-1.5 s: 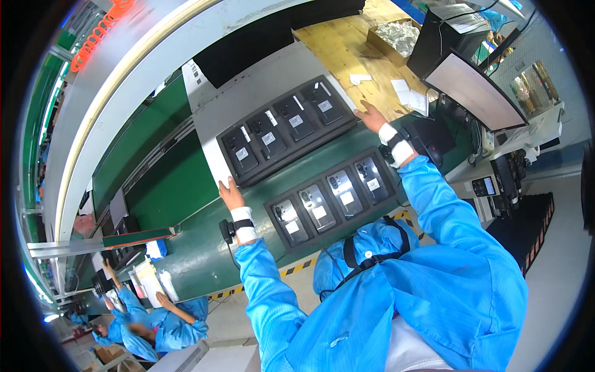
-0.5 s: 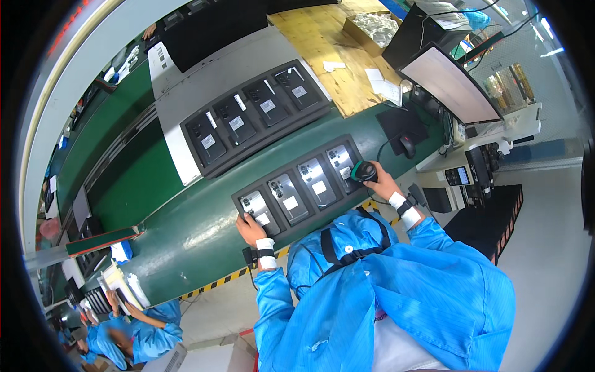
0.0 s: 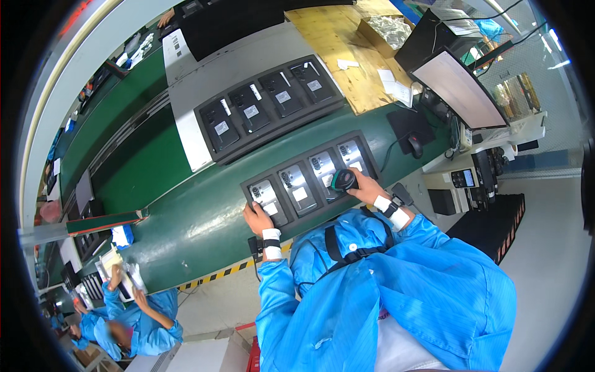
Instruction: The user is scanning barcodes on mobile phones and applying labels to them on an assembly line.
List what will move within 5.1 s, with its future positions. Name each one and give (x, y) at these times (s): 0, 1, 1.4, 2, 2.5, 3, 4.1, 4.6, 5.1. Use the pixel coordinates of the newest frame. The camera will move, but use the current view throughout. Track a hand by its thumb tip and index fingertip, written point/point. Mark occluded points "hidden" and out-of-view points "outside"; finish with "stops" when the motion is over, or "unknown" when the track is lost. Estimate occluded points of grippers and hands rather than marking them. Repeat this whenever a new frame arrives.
black handheld barcode scanner: (345, 180) (281, 209) (299, 196) (378, 134) (376, 138) stops
right hand: (349, 192)/(349, 168) (294, 214)/(284, 193) (312, 199)/(302, 175) (375, 136)/(380, 121) (374, 147)/(375, 139) (368, 150)/(368, 148) (368, 155)/(367, 153) stops

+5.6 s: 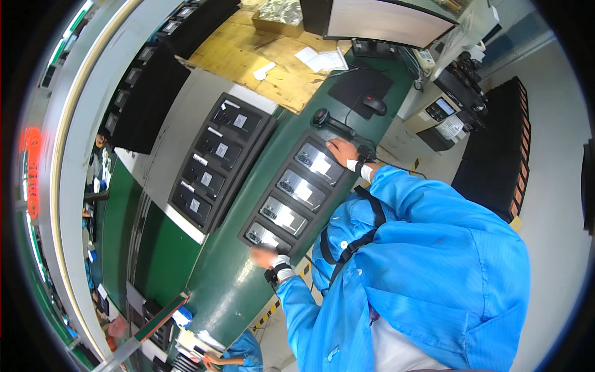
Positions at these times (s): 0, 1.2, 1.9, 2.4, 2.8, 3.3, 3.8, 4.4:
right hand: (328, 143)/(329, 144) (442, 135)/(442, 135) (437, 141)/(436, 142) (441, 136)/(439, 134) (440, 135)/(439, 133) (441, 135)/(439, 134) (437, 136)/(437, 136) (450, 129)/(447, 131)

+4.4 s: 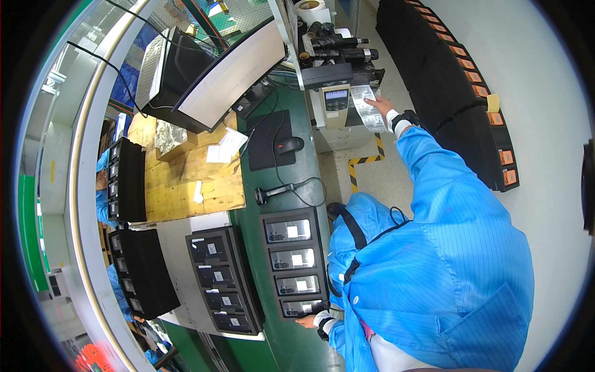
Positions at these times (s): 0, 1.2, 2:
white printed label strip: (367, 109) (314, 249) (312, 275)
right hand: (364, 98)/(364, 100) (314, 255)/(302, 247) (305, 263)/(300, 261)

